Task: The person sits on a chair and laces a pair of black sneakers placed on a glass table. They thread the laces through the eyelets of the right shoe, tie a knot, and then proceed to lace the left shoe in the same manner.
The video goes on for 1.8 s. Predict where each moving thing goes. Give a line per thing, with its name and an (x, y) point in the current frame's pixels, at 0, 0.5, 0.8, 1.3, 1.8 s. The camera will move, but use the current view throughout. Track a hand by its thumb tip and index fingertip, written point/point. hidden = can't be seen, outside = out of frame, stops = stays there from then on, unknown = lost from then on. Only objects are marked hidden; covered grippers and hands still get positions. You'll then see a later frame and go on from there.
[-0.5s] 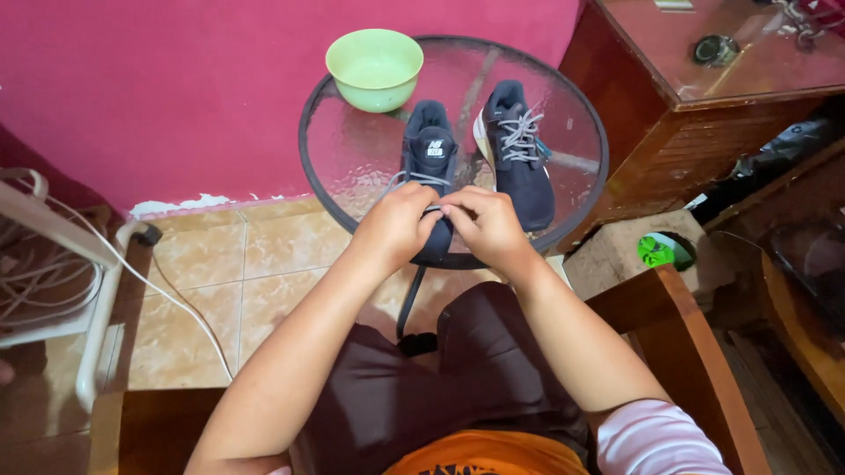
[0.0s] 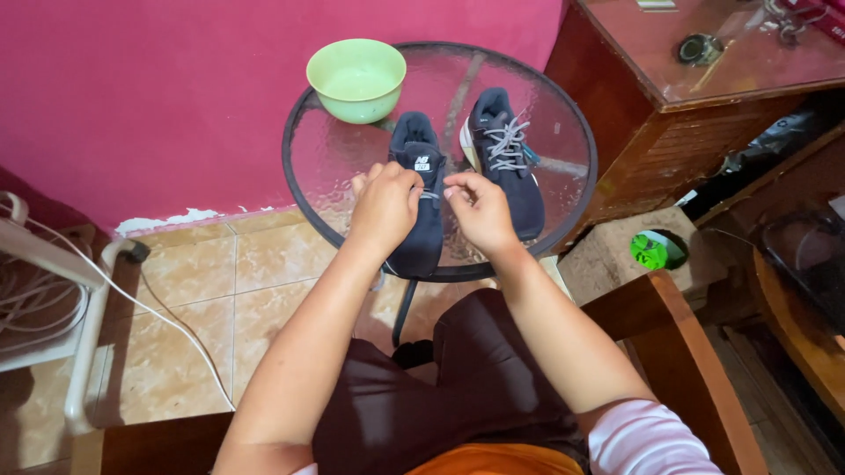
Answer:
left hand: (419, 193)/(417, 191) (424, 183)/(429, 191) (425, 188)/(429, 195) (430, 188)/(437, 184) (436, 189)/(443, 178)

